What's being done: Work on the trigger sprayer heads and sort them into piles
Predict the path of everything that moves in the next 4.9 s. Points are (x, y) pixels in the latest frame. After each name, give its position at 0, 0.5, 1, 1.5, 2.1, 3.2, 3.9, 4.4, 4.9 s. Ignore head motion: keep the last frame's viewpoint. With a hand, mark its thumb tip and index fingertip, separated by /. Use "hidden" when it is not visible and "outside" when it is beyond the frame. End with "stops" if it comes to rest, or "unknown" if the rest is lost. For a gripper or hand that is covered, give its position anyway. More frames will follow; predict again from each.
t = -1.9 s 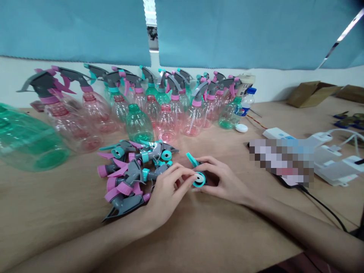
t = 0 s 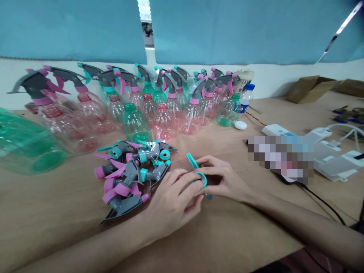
teal and grey trigger sprayer head: (202, 177) (203, 180) (202, 177) (202, 177) (201, 176) (215, 148) stops
pink and grey trigger sprayer head: (129, 178) (129, 178) (129, 178) (129, 178) (129, 178) (129, 178) (129, 186) (142, 163) (198, 150)
small white gasket: hidden hidden hidden hidden hidden hidden hidden (128, 166) (195, 152)
left hand: (199, 194)/(206, 187) (199, 195)/(204, 188) (198, 191)/(199, 180) (197, 191)/(201, 178) (197, 192)/(197, 182) (195, 194)/(199, 188) unknown
right hand: (197, 191)/(192, 176) (198, 194)/(192, 179) (198, 188)/(192, 175) (198, 188)/(193, 175) (198, 184)/(193, 174) (209, 158)/(210, 145) (130, 198)/(114, 196) (126, 183)/(127, 168) (192, 158)/(194, 152)

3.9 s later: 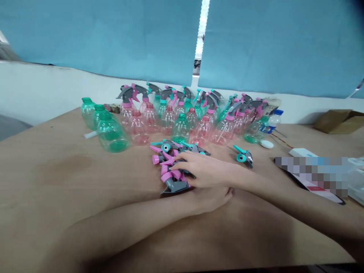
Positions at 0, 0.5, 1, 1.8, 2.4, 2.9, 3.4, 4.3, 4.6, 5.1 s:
pink and grey trigger sprayer head: (177, 170) (192, 153) (232, 154) (228, 167) (229, 170) (229, 171) (229, 172) (229, 167) stops
small white gasket: hidden (189, 152) (231, 154) (229, 166) (230, 170) (230, 170) (229, 173) (230, 169) (230, 168) (227, 166)
right hand: (184, 176)/(173, 172) (188, 162)/(187, 154) (230, 158)/(229, 155) (229, 172)/(226, 163) (228, 175)/(225, 166) (229, 175)/(225, 167) (228, 177)/(225, 169) (230, 172)/(227, 163) stops

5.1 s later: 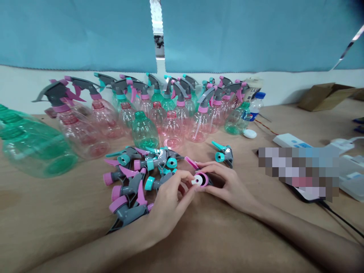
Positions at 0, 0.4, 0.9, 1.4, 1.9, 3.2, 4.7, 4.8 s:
pink and grey trigger sprayer head: (203, 177) (204, 180) (204, 182) (204, 182) (205, 181) (206, 184) (220, 163) (232, 151)
small white gasket: (197, 180) (200, 183) (203, 185) (202, 184) (205, 183) hidden (220, 159) hidden
left hand: (196, 186)/(195, 184) (200, 190)/(200, 191) (196, 189)/(201, 190) (197, 193)/(204, 190) (202, 196)/(210, 191) (200, 198)/(211, 195) (194, 195)/(199, 189) (193, 194)/(199, 188)
right hand: (200, 189)/(197, 175) (202, 191)/(197, 178) (201, 197)/(196, 180) (202, 195)/(196, 180) (203, 193)/(197, 179) (202, 194)/(196, 182) (216, 168)/(215, 161) (230, 154)/(228, 147)

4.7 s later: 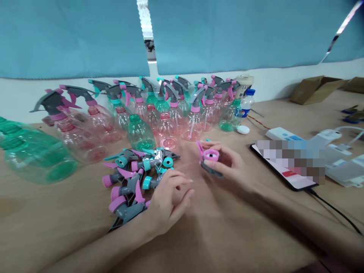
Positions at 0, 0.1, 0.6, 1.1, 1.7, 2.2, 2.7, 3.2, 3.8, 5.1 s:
pink and grey trigger sprayer head: (210, 159) (221, 147) (231, 156) (227, 157) stops
teal and grey trigger sprayer head: (154, 183) (154, 183) (154, 183) (154, 183) (154, 185) (162, 189) (199, 184) (205, 177) (195, 175) (193, 178)
small white gasket: hidden hidden hidden hidden hidden hidden (197, 185) (206, 180) (199, 175) (191, 180)
left hand: (187, 191)/(192, 185) (187, 190)/(191, 184) (185, 185)/(190, 179) (193, 202)/(199, 204) (159, 258)/(168, 261) (144, 267)/(153, 272) (183, 217)/(187, 216) (189, 199)/(192, 188) (187, 196)/(190, 183) (187, 196)/(192, 179)
right hand: (207, 165)/(206, 158) (220, 151)/(218, 144) (227, 168)/(225, 152) (223, 169)/(218, 150) (145, 194)/(154, 182) (155, 201)/(163, 194) (196, 199)/(196, 188) (201, 188)/(202, 183) (192, 183)/(186, 173) (188, 189)/(184, 176)

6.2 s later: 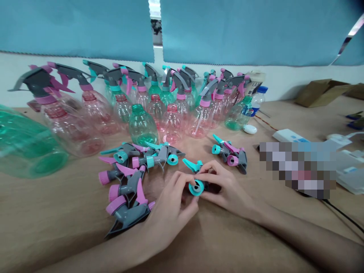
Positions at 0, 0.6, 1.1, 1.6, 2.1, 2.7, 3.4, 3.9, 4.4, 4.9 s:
teal and grey trigger sprayer head: (198, 184) (200, 182) (201, 181) (200, 183) (205, 170) (206, 172) (203, 178) (204, 176) (202, 185) (201, 186)
left hand: (192, 197)/(198, 192) (194, 194)/(192, 199) (200, 192)/(196, 205) (198, 193)/(196, 207) (192, 195)/(194, 208) (196, 190)/(189, 201) (192, 192)/(199, 198) (192, 187)/(196, 184) (197, 190)/(196, 190) (197, 187)/(195, 185)
right hand: (198, 191)/(189, 182) (198, 189)/(190, 177) (199, 188)/(190, 177) (199, 191)/(189, 181) (203, 178)/(198, 170) (201, 184)/(202, 174) (201, 185)/(196, 175) (202, 181)/(197, 174) (198, 196)/(193, 182) (196, 201)/(192, 183)

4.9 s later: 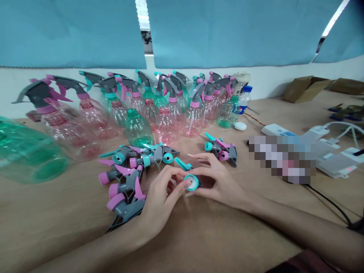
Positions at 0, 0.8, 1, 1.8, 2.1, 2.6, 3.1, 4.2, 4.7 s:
teal and grey trigger sprayer head: (193, 180) (195, 179) (195, 179) (196, 177) (196, 184) (195, 180) (194, 181) (232, 168) (243, 168)
small white gasket: (192, 183) (192, 181) hidden hidden hidden (193, 181) (192, 182) (231, 168) hidden
left hand: (188, 180)/(188, 179) (192, 193)/(197, 187) (192, 194)/(196, 188) (191, 192)/(196, 187) (193, 198)/(197, 199) (187, 191)/(192, 186) (190, 192)/(191, 183) (192, 202)/(200, 198) (197, 196)/(200, 200)
right hand: (189, 193)/(185, 178) (193, 186)/(186, 177) (193, 185)/(186, 176) (193, 184)/(187, 172) (192, 194)/(186, 183) (193, 190)/(186, 177) (192, 188)/(186, 177) (229, 181)/(225, 168) (237, 176)/(236, 167)

